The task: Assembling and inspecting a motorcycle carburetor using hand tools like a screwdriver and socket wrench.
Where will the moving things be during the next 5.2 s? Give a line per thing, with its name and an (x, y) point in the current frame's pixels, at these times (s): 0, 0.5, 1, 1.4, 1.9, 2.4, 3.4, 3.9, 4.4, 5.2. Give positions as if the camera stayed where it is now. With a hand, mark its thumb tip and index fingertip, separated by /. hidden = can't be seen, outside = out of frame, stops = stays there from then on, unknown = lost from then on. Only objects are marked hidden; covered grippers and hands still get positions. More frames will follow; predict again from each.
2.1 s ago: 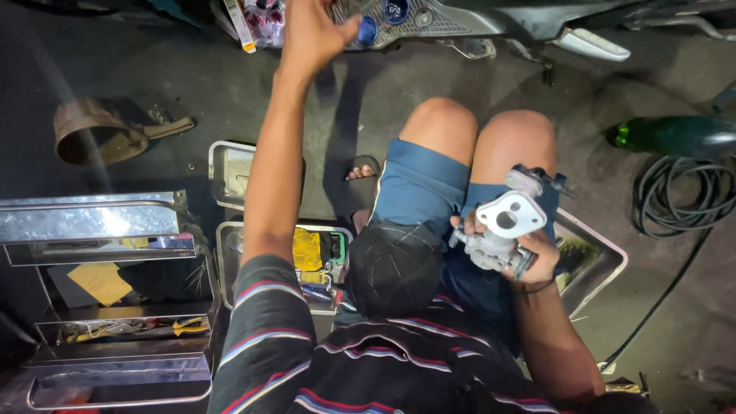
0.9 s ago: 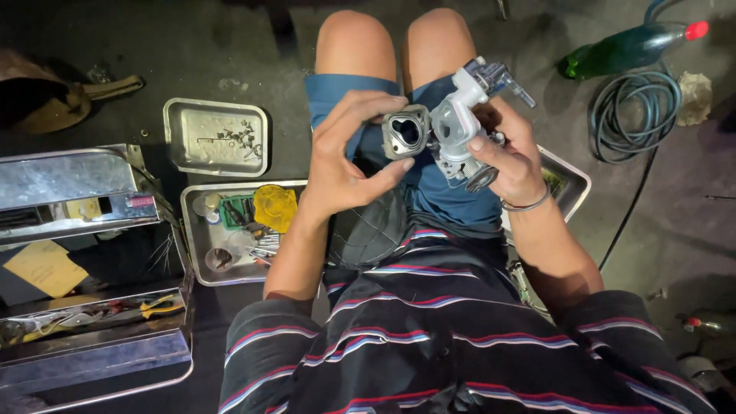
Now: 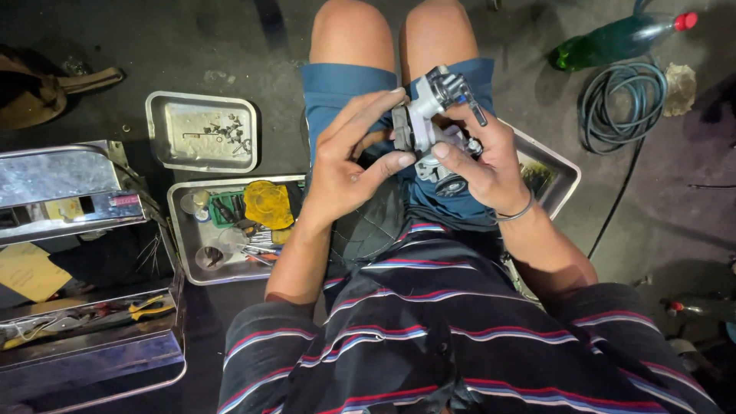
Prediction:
silver metal carburetor: (443, 127) (427, 136) (411, 127) (421, 135) (444, 133) (439, 131) (451, 130) (455, 133) (483, 155) (434, 133)
gray flange spacer: (403, 129) (390, 137) (375, 134) (391, 141) (437, 126) (434, 127) (451, 121) (456, 124) (495, 149) (440, 110)
left hand: (414, 155)/(399, 90) (403, 164)/(383, 101) (394, 161)/(366, 100) (410, 167)/(383, 107) (427, 150)/(417, 109) (436, 153)/(414, 109) (430, 125)/(431, 105) (432, 121)/(435, 107) (270, 174)/(300, 169) (245, 228)/(244, 224)
right hand: (433, 147)/(437, 115) (420, 151)/(424, 116) (411, 146)/(413, 113) (415, 151)/(415, 122) (461, 141)/(430, 123) (460, 153)/(444, 131) (458, 135)/(448, 132) (451, 148)/(450, 122) (560, 128)/(494, 111) (464, 115)/(423, 108)

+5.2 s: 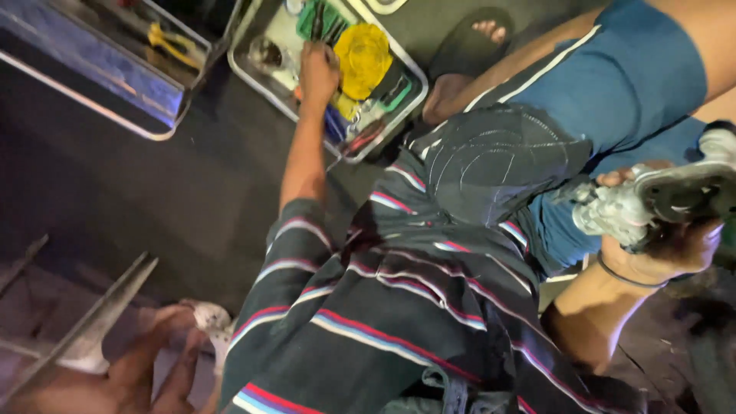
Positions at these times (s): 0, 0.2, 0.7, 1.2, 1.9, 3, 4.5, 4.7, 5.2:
silver metal carburetor: (650, 201) (626, 192) (645, 207) (604, 204) (653, 205) (654, 200) (628, 207) (627, 213) (611, 217)
gray flange spacer: (688, 193) (659, 184) (674, 200) (613, 195) (676, 186) (634, 190) (625, 212) stops
black stitched rag: (504, 161) (504, 161) (504, 161) (523, 137) (552, 118) (573, 191) (579, 184) (582, 185) (595, 186)
yellow and black round rag: (361, 60) (356, 72) hidden hidden (458, 116) stops
left hand: (330, 67)/(333, 63) (340, 74)/(336, 72) (445, 97)/(444, 89) (552, 182)/(492, 179) (569, 142)/(581, 118) (611, 200)/(626, 193) (651, 233)/(673, 237) (636, 218)/(660, 221) (655, 225)/(681, 225)
right hand: (712, 225)/(665, 170) (683, 214)/(646, 165) (685, 233)/(670, 185) (603, 221)/(629, 201) (680, 200)/(666, 178) (614, 201)/(636, 193) (605, 228)/(606, 207) (616, 234)/(612, 216) (609, 231)/(604, 218)

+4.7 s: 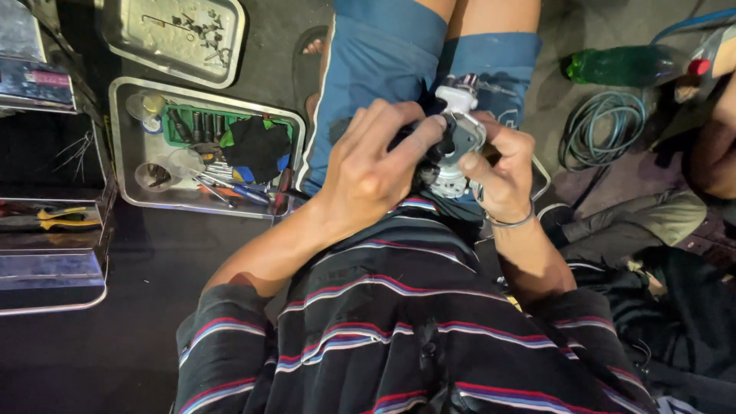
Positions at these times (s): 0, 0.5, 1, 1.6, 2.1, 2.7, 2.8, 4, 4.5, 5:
silver metal carburetor: (458, 136) (458, 144) (460, 142) (479, 140) (476, 134) (483, 128) (481, 128) (481, 131) (494, 128) (496, 132)
gray flange spacer: (460, 136) (464, 135) (465, 136) (482, 131) (480, 124) (488, 115) (483, 113) (480, 122) (494, 118) (498, 123)
black stitched rag: (393, 140) (404, 134) (397, 132) (399, 148) (406, 134) (403, 140) (409, 135) (411, 127) (418, 127) (422, 131)
left hand: (418, 147)/(448, 134) (434, 143)/(465, 128) (429, 138)/(452, 120) (418, 153)/(438, 141) (426, 137)/(453, 120) (420, 139)/(451, 130) (433, 135)/(464, 126) (451, 156)/(477, 139) (444, 160)/(473, 146) (452, 156)/(474, 139)
right hand: (457, 159)/(455, 144) (461, 157)/(458, 148) (465, 152)/(466, 160) (496, 146)/(499, 160) (481, 146)/(483, 153) (500, 134)/(492, 128) (487, 135)/(494, 149) (487, 144)/(481, 140) (508, 139)/(493, 142) (512, 146)/(506, 157)

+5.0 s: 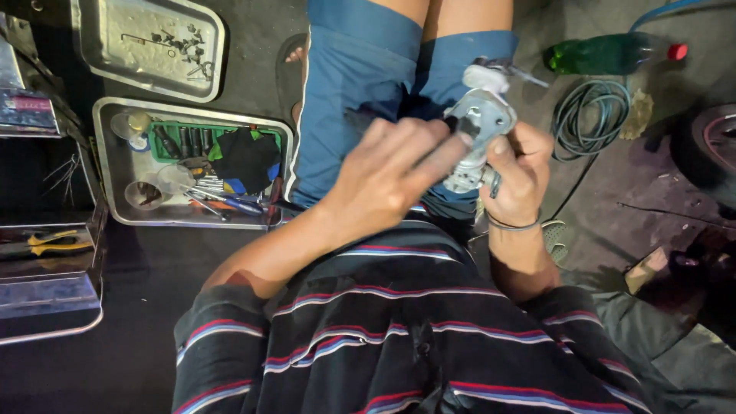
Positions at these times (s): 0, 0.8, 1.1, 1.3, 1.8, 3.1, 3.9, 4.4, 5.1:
silver metal carburetor: (478, 129) (493, 126) (497, 132) (496, 141) (479, 128) (470, 141) (467, 146) (460, 135) (455, 133)
gray flange spacer: (480, 120) (476, 140) (466, 147) (465, 149) (480, 118) (473, 120) (471, 125) (452, 129) (445, 127)
black stitched rag: (405, 132) (413, 144) (408, 147) (425, 210) (418, 215) (311, 103) (326, 114) (361, 127) (354, 131)
left hand: (434, 157)/(456, 138) (445, 168)/(461, 143) (421, 169)/(457, 153) (448, 168)/(458, 154) (431, 159)/(429, 148) (319, 86)/(331, 84) (394, 122)/(385, 125) (423, 134)/(413, 124) (413, 150)/(409, 122)
right hand: (495, 142)/(491, 153) (482, 165)/(491, 165) (472, 170)/(487, 141) (474, 170)/(486, 153) (505, 137)/(494, 148) (497, 129)/(471, 127) (486, 165)/(487, 139) (458, 147)/(459, 150) (455, 144)/(455, 129)

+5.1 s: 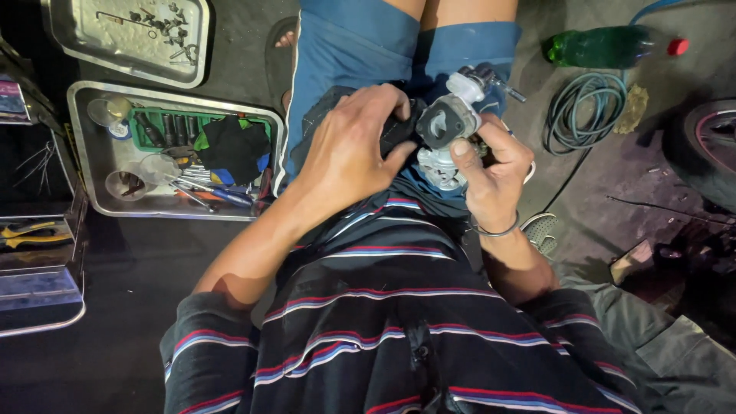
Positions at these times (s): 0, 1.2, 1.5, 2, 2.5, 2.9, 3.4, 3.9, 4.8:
silver metal carburetor: (455, 129) (454, 134) (454, 140) (444, 157) (451, 144) (463, 139) (452, 140) (457, 132) (456, 143)
gray flange spacer: (445, 122) (444, 134) (440, 144) (445, 141) (449, 133) (447, 143) (447, 135) (443, 138) (460, 135)
black stitched rag: (351, 124) (363, 133) (367, 141) (374, 172) (369, 162) (400, 199) (393, 187) (399, 193) (393, 124)
left hand: (412, 146)/(409, 117) (429, 136)/(426, 120) (423, 143)/(424, 135) (409, 130)/(413, 117) (427, 143)/(430, 134) (433, 139)/(433, 127) (422, 141)/(428, 137) (414, 144)/(417, 131) (421, 133)/(439, 111)
right hand: (456, 140)/(455, 124) (442, 151)/(448, 138) (437, 163)/(444, 147) (459, 154)/(453, 146) (452, 152)/(448, 151) (437, 162)/(445, 152) (450, 156)/(445, 150) (435, 159)/(441, 148) (461, 149)/(475, 173)

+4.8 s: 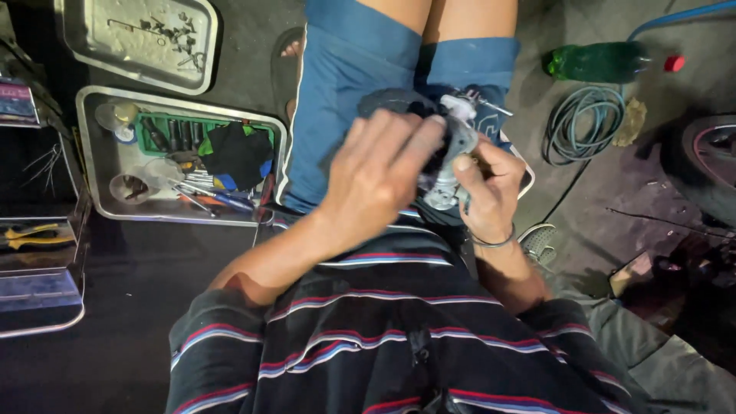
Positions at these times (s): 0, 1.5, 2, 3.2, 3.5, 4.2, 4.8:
silver metal carburetor: (455, 147) (485, 132) (483, 143) (449, 122) (449, 122) (446, 132) (473, 138)
gray flange spacer: (459, 139) (487, 118) (493, 133) (461, 126) (455, 120) (459, 105) (470, 105)
black stitched rag: (393, 127) (407, 128) (238, 195) (271, 186) stops
left hand: (421, 136)/(438, 115) (417, 173)/(452, 151) (230, 144)/(212, 160) (439, 160)/(475, 108) (441, 148)/(477, 99) (453, 112)/(468, 71) (445, 169)/(446, 144)
right hand: (460, 153)/(474, 177) (498, 143)/(494, 139) (477, 153)/(494, 146) (446, 148)/(444, 131) (442, 140)/(438, 126) (474, 122)/(453, 100) (490, 131)/(472, 108)

